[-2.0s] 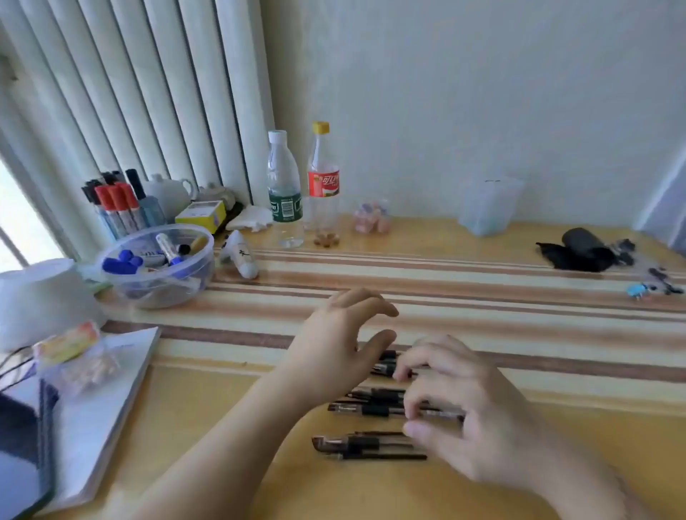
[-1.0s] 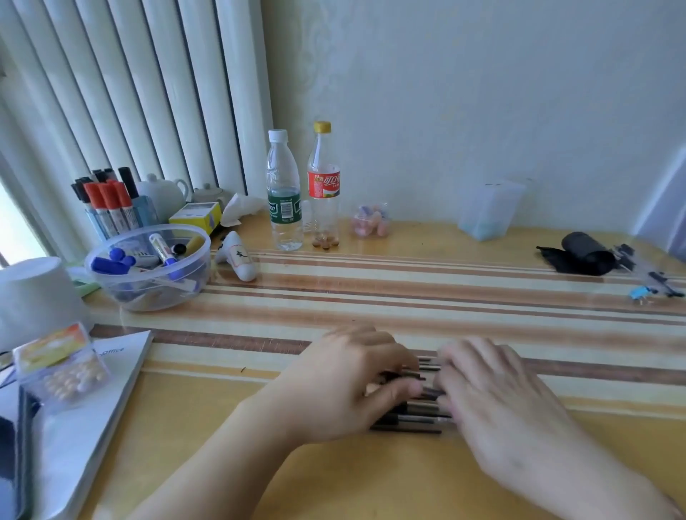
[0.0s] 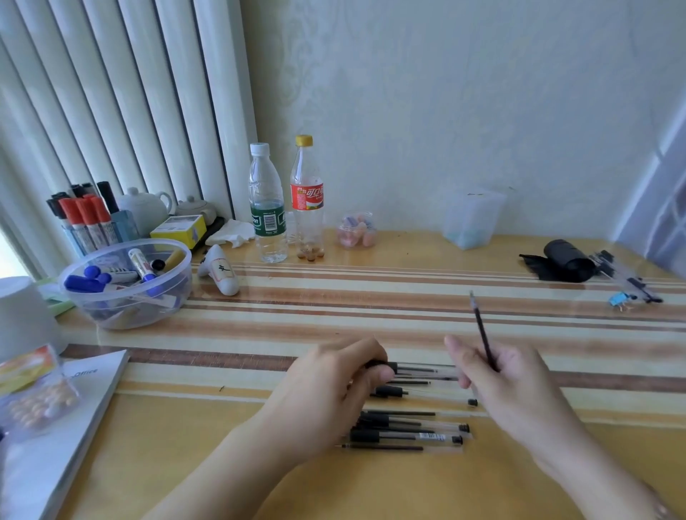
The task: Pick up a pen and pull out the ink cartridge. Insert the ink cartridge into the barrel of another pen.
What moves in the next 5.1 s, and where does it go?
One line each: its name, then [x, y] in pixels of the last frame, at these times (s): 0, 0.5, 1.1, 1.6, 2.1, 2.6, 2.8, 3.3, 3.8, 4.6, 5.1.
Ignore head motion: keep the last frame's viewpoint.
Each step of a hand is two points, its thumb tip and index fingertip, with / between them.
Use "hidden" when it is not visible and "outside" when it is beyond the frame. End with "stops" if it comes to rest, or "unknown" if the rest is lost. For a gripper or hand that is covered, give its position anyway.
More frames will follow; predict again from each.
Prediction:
black-grip gel pen: [416, 370] [418, 376] [417, 371] [405, 362] [404, 354] [408, 359] [404, 350] [405, 351] [442, 340] [457, 318] [403, 420]
black ink cartridge: [483, 336] [474, 339] [481, 351] [471, 333] [480, 352] [499, 366] [489, 353] [502, 342] [512, 338] [484, 373] [438, 474]
black ink cartridge: hidden hidden hidden hidden hidden hidden hidden hidden [362, 331] [374, 429] [385, 511]
left hand: [391, 362]/[382, 375] [399, 376]/[374, 380] [382, 359]/[356, 388] [364, 339]/[335, 369] [357, 332]/[329, 364] [362, 329]/[331, 365] [360, 329]/[331, 366] [360, 329]/[329, 364] [325, 312]/[317, 343] [342, 319]/[330, 351] [311, 293]/[310, 326]
right hand: [451, 341]/[477, 391] [450, 348]/[454, 392] [462, 343]/[473, 396] [448, 339]/[478, 397] [458, 335]/[470, 381] [465, 327]/[495, 380] [461, 331]/[461, 359] [453, 332]/[436, 363] [485, 337]/[475, 362] [445, 405]/[464, 399] outside/[464, 453]

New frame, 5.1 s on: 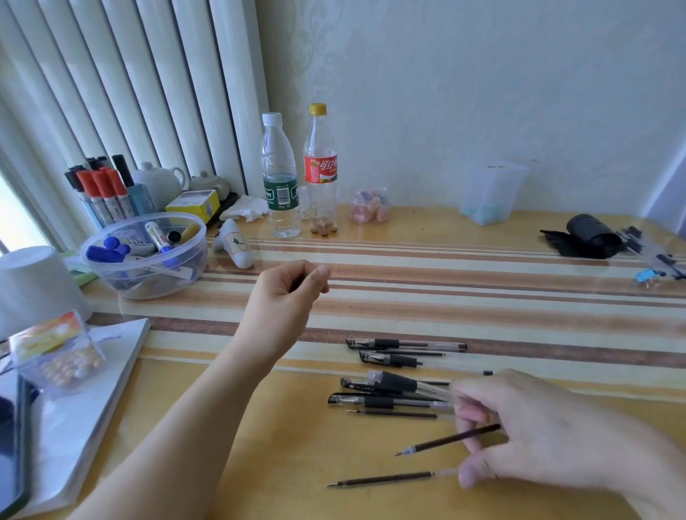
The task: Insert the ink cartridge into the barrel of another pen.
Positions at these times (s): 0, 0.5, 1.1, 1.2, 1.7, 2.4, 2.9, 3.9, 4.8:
black-grip gel pen: [418, 387] [451, 302] [462, 298] [459, 305] [460, 306] [437, 323] [441, 327] [430, 336] [426, 346]
black ink cartridge: [452, 439] [436, 337] [365, 273] [365, 273] [363, 276] [395, 298] hidden hidden hidden
left hand: [326, 262]/[325, 295] [408, 339]/[412, 344] [324, 262]/[334, 270] [325, 264]/[333, 272] [324, 266]/[328, 274] [389, 308]/[394, 298] [382, 303]/[370, 301] [401, 340]/[384, 332] [380, 346]/[389, 355]
right hand: [447, 484]/[479, 420] [448, 359]/[476, 376] [490, 322]/[460, 296] [483, 324]/[457, 301] [484, 322]/[457, 306] [469, 339]/[441, 342] [469, 347]/[455, 339] [465, 339]/[459, 350] [459, 339]/[460, 358]

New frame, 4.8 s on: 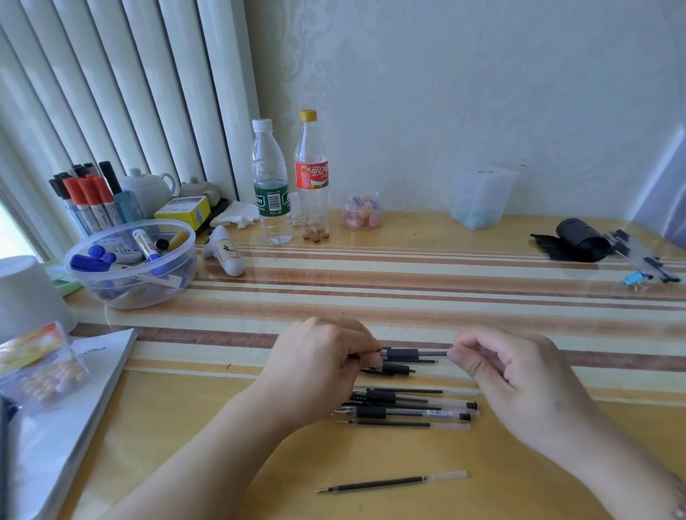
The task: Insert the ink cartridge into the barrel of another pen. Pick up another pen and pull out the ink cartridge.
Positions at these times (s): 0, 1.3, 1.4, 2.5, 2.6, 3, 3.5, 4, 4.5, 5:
black-grip gel pen: [418, 354] [444, 327] [444, 328] [405, 418] [384, 445] [376, 471] stops
black-grip gel pen with barcode: [397, 412] [397, 412] [397, 412] [397, 412] [397, 412] [397, 412] [389, 409] [394, 410] [377, 350] [424, 368]
black ink cartridge: [403, 423] [403, 423] [403, 423] [403, 423] [403, 423] [403, 423] [403, 423] [400, 424] [405, 410] [467, 337]
left hand: [372, 354]/[381, 363] [364, 332]/[380, 327] [366, 333]/[384, 329] [369, 323]/[380, 322] [370, 329]/[366, 335] [382, 411]/[380, 402] [381, 411]/[371, 400] [381, 410]/[371, 397] [345, 359]/[342, 358] [384, 356]/[401, 354]
right hand: [451, 347]/[452, 366] [466, 332]/[465, 332] [468, 334]/[465, 332] [432, 413]/[434, 409] [404, 449]/[408, 434] [405, 441]/[405, 430] [402, 424]/[412, 417] [446, 471]/[451, 448] [446, 391]/[452, 405] [447, 342]/[461, 380]

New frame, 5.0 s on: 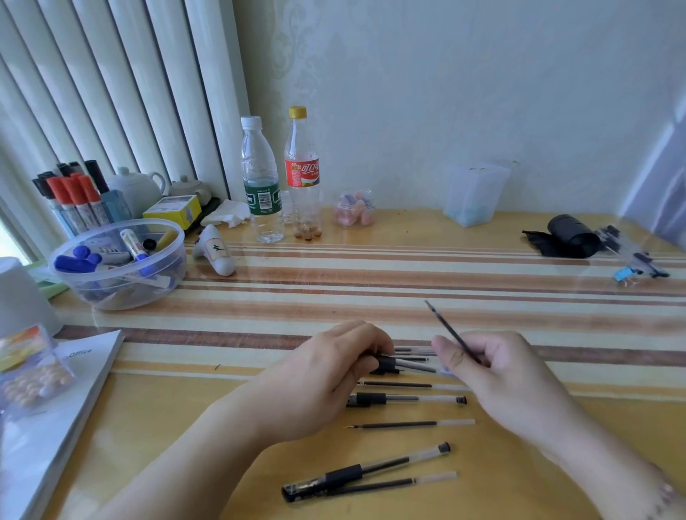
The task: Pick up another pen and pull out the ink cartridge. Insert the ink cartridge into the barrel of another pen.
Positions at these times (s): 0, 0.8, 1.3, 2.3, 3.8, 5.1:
black-grip gel pen with barcode: [413, 367] [410, 351] [394, 344] [445, 285] [403, 363] hidden
black ink cartridge: [454, 335] [484, 318] [486, 320] [528, 284] [502, 306] hidden
black ink cartridge: hidden hidden hidden [395, 318] [441, 462] hidden
left hand: [373, 355]/[390, 352] [371, 335]/[363, 348] [357, 314]/[336, 349] [326, 299]/[337, 321] [412, 393]/[405, 412] unknown
right hand: [434, 340]/[450, 378] [453, 327]/[487, 387] [452, 326]/[435, 359] [482, 313]/[457, 326] [483, 298]/[458, 326] unknown

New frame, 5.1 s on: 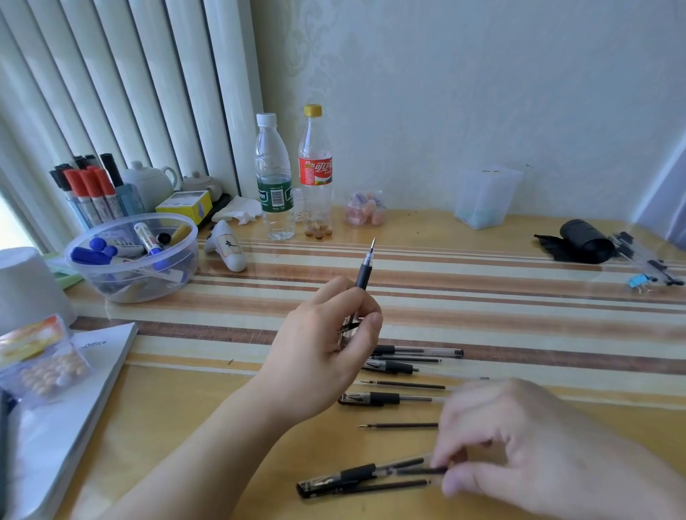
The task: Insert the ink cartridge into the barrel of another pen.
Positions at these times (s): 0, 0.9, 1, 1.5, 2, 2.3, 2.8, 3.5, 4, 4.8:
black-grip gel pen: [375, 472] [382, 482] [383, 483] [388, 489] stops
black-grip gel pen with barcode: hidden hidden hidden [398, 321] [404, 320] [415, 344] [424, 362] [417, 387] [375, 325] [419, 350]

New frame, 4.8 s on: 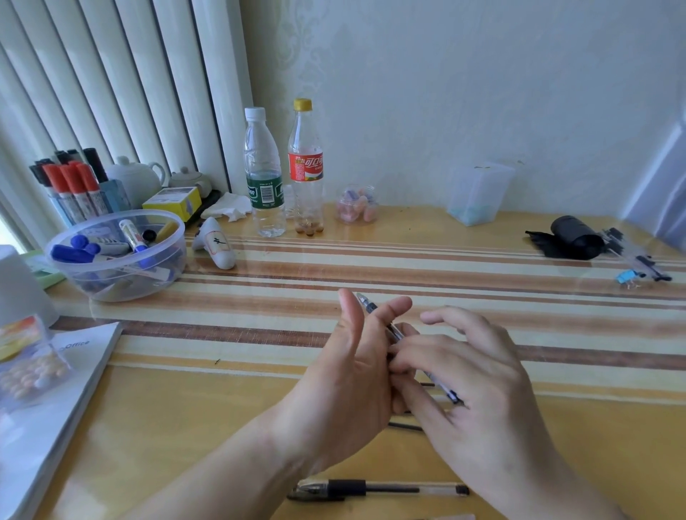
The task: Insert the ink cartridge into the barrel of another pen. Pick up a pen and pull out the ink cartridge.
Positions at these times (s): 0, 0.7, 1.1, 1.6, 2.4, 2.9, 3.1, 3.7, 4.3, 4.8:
black-grip gel pen with barcode: [407, 348] [392, 335] [413, 347] [430, 345] [379, 439] [404, 453] stops
black-grip gel pen: [409, 399] [409, 399] [409, 399] [409, 399] [409, 399] [409, 399] [409, 399] [391, 398] [421, 339] [428, 348]
black ink cartridge: [412, 412] [412, 412] [412, 412] [412, 412] [412, 412] [389, 409] [387, 414] [356, 293] [399, 306] [414, 311]
left hand: [342, 290]/[425, 299] [377, 342]/[399, 326] [392, 353]/[414, 328] [421, 375]/[424, 340] [311, 321]/[339, 319] [351, 352]/[374, 357] [352, 348]/[374, 353] [307, 306]/[333, 308] [429, 342]/[431, 322] [396, 336]/[393, 349]
right hand: [401, 362]/[396, 361] [450, 335]/[444, 321] [440, 350]/[428, 333] [445, 338]/[435, 332] [375, 453]/[374, 430] [400, 417]/[401, 406] [396, 410]/[400, 403] [405, 385]/[401, 373] [413, 346]/[397, 348] [441, 361]/[424, 336]

